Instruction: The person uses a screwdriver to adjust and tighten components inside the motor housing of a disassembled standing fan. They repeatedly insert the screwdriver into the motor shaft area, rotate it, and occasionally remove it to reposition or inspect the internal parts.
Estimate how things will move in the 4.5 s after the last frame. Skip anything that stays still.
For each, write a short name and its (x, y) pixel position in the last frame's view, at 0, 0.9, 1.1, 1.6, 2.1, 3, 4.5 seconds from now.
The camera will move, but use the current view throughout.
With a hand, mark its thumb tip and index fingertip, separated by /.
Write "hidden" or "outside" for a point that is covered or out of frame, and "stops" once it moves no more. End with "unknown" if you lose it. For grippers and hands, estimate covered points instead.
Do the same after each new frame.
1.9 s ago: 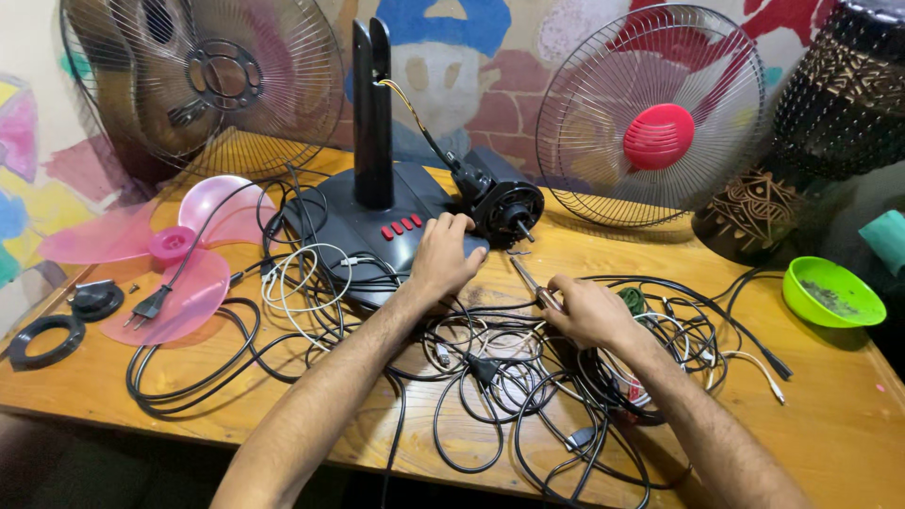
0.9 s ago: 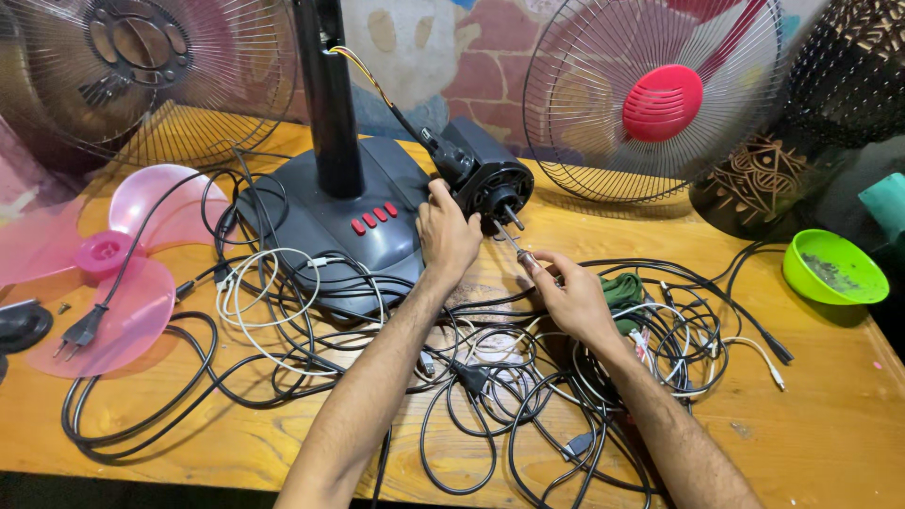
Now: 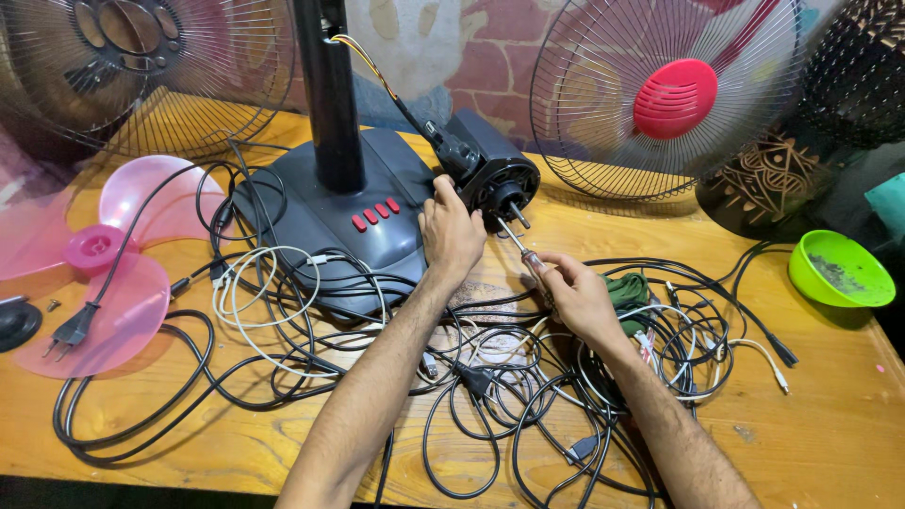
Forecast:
left hand: (477, 212)/(451, 184) (479, 214)/(451, 185) (480, 214)/(452, 185) (479, 214)/(452, 185) (479, 215)/(450, 185) (480, 213)/(452, 182) (489, 219)/(487, 222)
right hand: (540, 266)/(532, 260) (544, 268)/(531, 263) (544, 269)/(532, 265) (547, 270)/(533, 264) (556, 267)/(537, 264) (543, 262)/(528, 268) (544, 278)/(553, 258)

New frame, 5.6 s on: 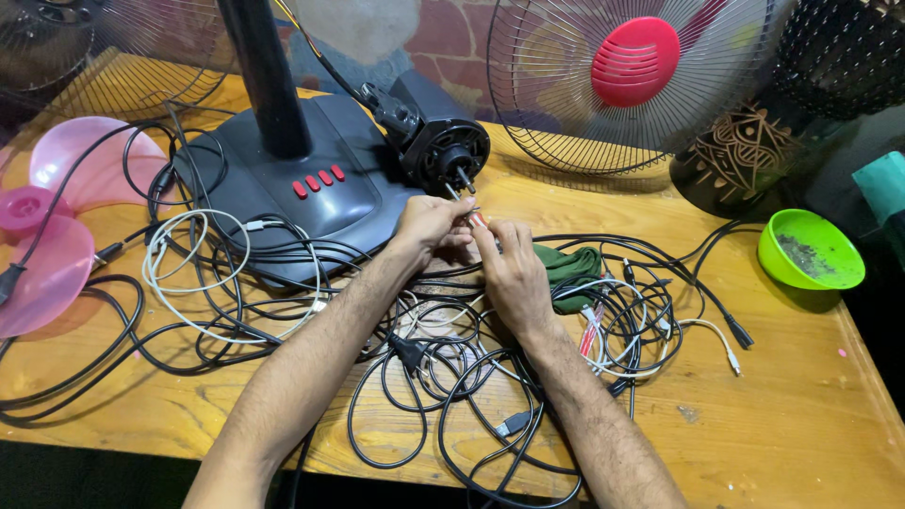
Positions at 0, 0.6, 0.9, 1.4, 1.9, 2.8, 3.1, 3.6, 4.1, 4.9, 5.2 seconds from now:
left hand: (470, 198)/(471, 216) (463, 203)/(474, 209) (472, 200)/(479, 212) (477, 210)/(480, 208) (479, 203)/(486, 209) (483, 225)/(479, 203) (485, 218)/(483, 205) (489, 219)/(486, 205) (493, 221)/(487, 206) (496, 220)/(486, 222) (495, 221)/(486, 223)
right hand: (494, 254)/(479, 224) (483, 243)/(498, 224) (478, 246)/(493, 225) (472, 254)/(483, 218) (482, 243)/(493, 218) (490, 240)/(511, 215) (489, 248)/(501, 224) (489, 248)/(501, 226) (488, 246)/(503, 223) (501, 240)/(489, 249) (502, 239)/(489, 249)

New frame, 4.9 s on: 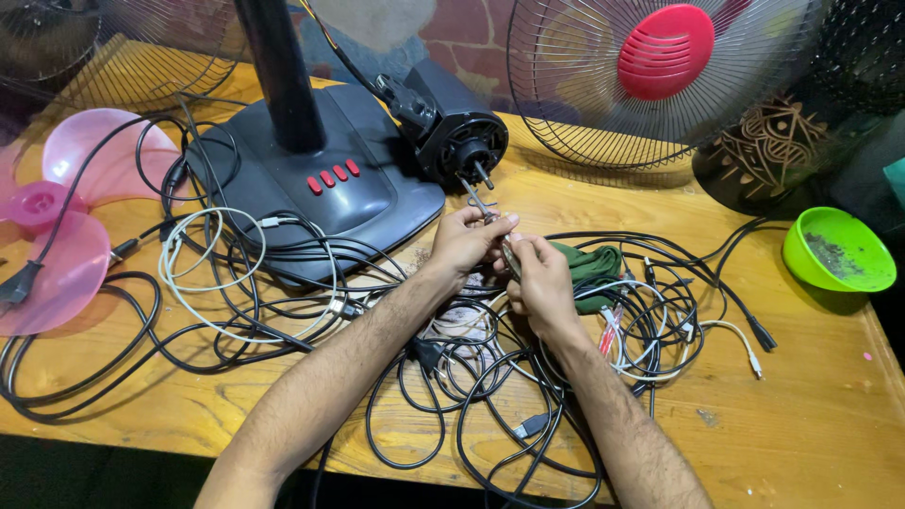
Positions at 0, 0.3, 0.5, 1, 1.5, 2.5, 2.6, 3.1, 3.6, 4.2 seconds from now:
left hand: (512, 217)/(502, 218) (511, 218)/(501, 219) (508, 218)/(501, 216) (501, 212)/(502, 219) (484, 217)/(495, 210) (482, 216)/(487, 202) (490, 208)/(493, 204) (493, 217)/(494, 205) (499, 214)/(496, 204) (495, 222)/(498, 208)
right hand: (518, 238)/(505, 247) (519, 238)/(505, 247) (510, 237)/(510, 231) (492, 251)/(504, 222) (490, 254)/(527, 217) (502, 245)/(516, 218) (499, 248)/(514, 221) (489, 258)/(515, 216) (502, 253)/(516, 222) (504, 255)/(519, 224)

